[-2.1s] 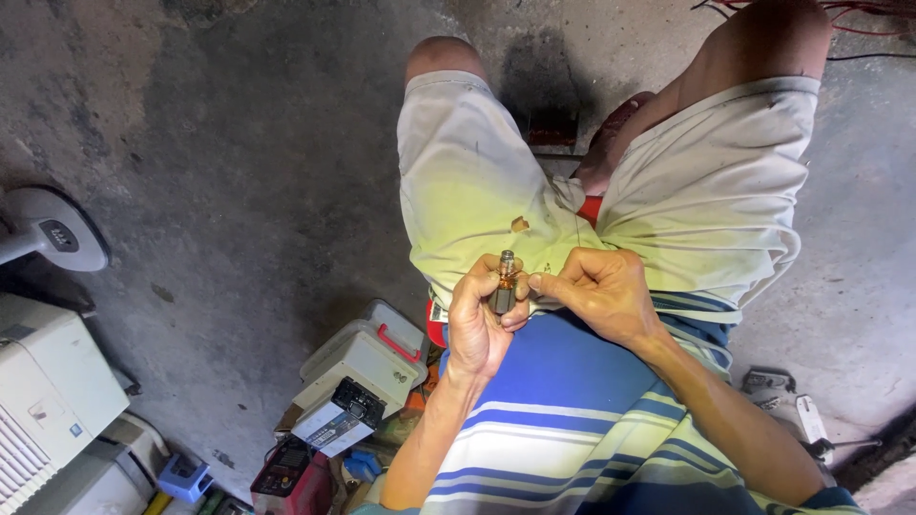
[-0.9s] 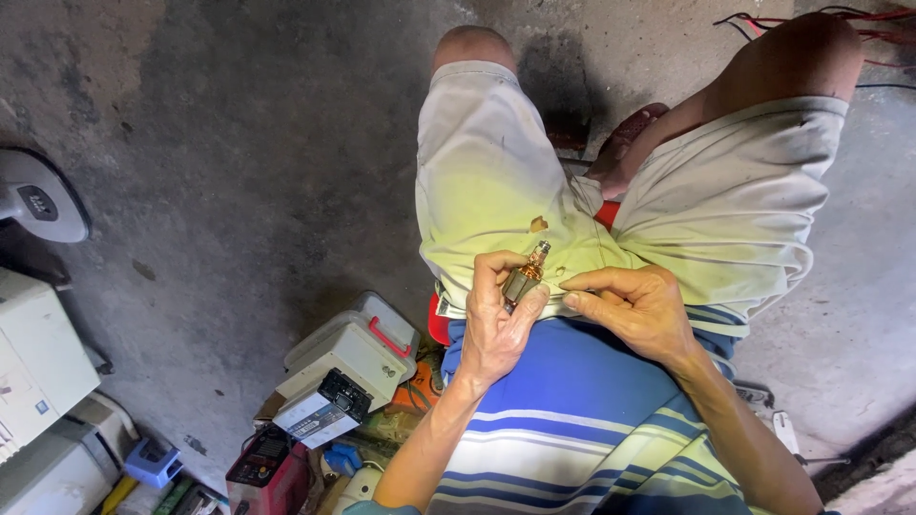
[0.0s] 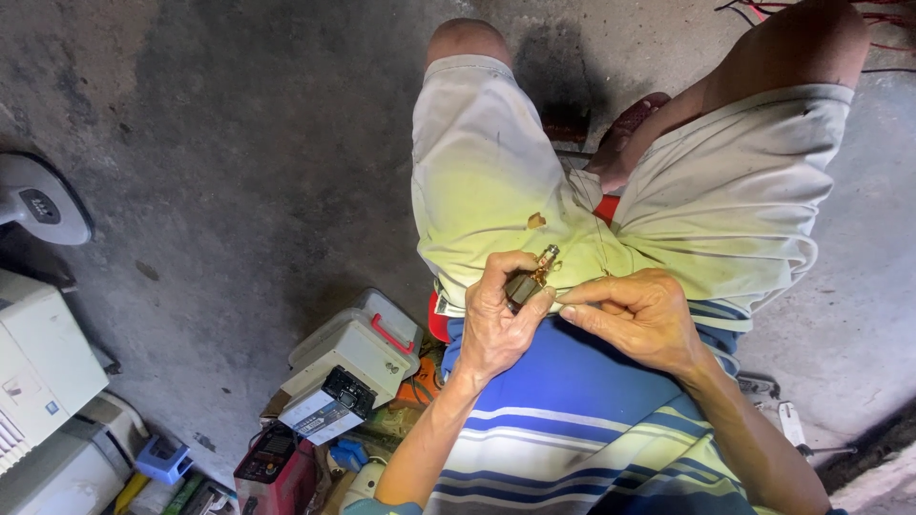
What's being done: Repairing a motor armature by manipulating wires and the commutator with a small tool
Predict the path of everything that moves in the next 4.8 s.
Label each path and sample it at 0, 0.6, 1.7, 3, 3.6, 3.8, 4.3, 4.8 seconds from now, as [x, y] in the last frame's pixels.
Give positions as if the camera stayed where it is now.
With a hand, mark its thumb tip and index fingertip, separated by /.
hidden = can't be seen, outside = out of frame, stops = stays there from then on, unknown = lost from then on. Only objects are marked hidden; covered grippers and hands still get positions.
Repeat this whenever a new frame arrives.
small motor armature with copper windings: [530, 282] [529, 282] [535, 283] [531, 283] [529, 298] stops
left hand: [547, 290]/[534, 269] [545, 283]/[528, 265] [533, 293]/[524, 275] [528, 292]/[541, 278] [527, 280]/[542, 287] [529, 281]/[546, 291] [526, 286]/[536, 285] [524, 290]/[536, 284]

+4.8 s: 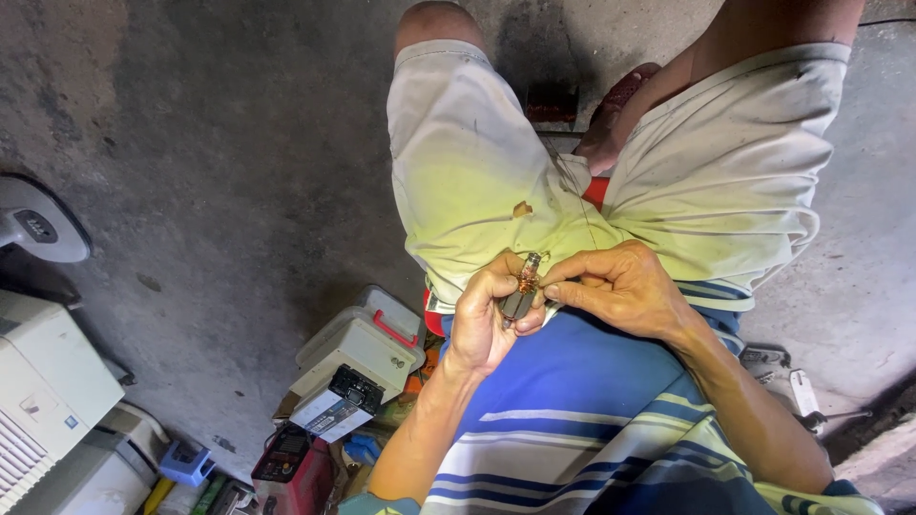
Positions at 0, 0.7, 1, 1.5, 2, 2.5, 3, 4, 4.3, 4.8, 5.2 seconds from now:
thin copper wire: [590, 233] [592, 233] [591, 234] [590, 234] [600, 232] [616, 228] [617, 227] [617, 230] [622, 229] [634, 227] [638, 210]
left hand: [514, 282]/[527, 276] [518, 284]/[525, 276] [520, 287]/[523, 282] [517, 283]/[521, 281] [523, 288]/[520, 282] [524, 288]/[519, 280] [518, 285]/[519, 280] [525, 291]/[520, 282] [531, 293]/[525, 285] [540, 298]/[535, 292] [550, 305]/[536, 278]
right hand: [555, 294]/[542, 284] [555, 295]/[543, 285] [561, 294]/[548, 283] [560, 294]/[547, 284] [564, 292]/[556, 281] [563, 282]/[569, 270] [551, 285]/[572, 281] [556, 287]/[576, 288] [553, 279]/[573, 284] [561, 281]/[563, 286] [563, 261]/[566, 264]

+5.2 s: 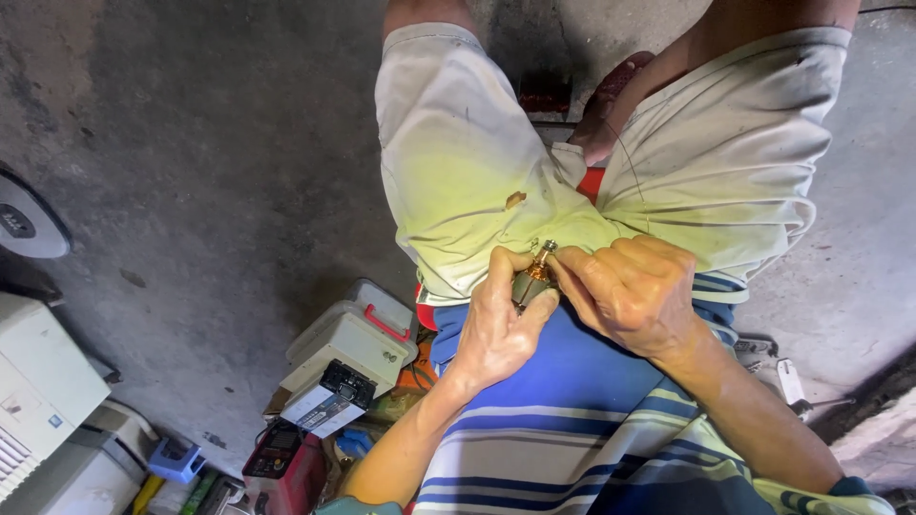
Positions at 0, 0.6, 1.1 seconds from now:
thin copper wire: [640, 200] [612, 219] [607, 231]
left hand: [547, 299]/[533, 272] [533, 282]/[522, 250] [534, 284]/[514, 255]
right hand: [562, 254]/[565, 257] [559, 273]/[540, 262] [562, 282]/[537, 266]

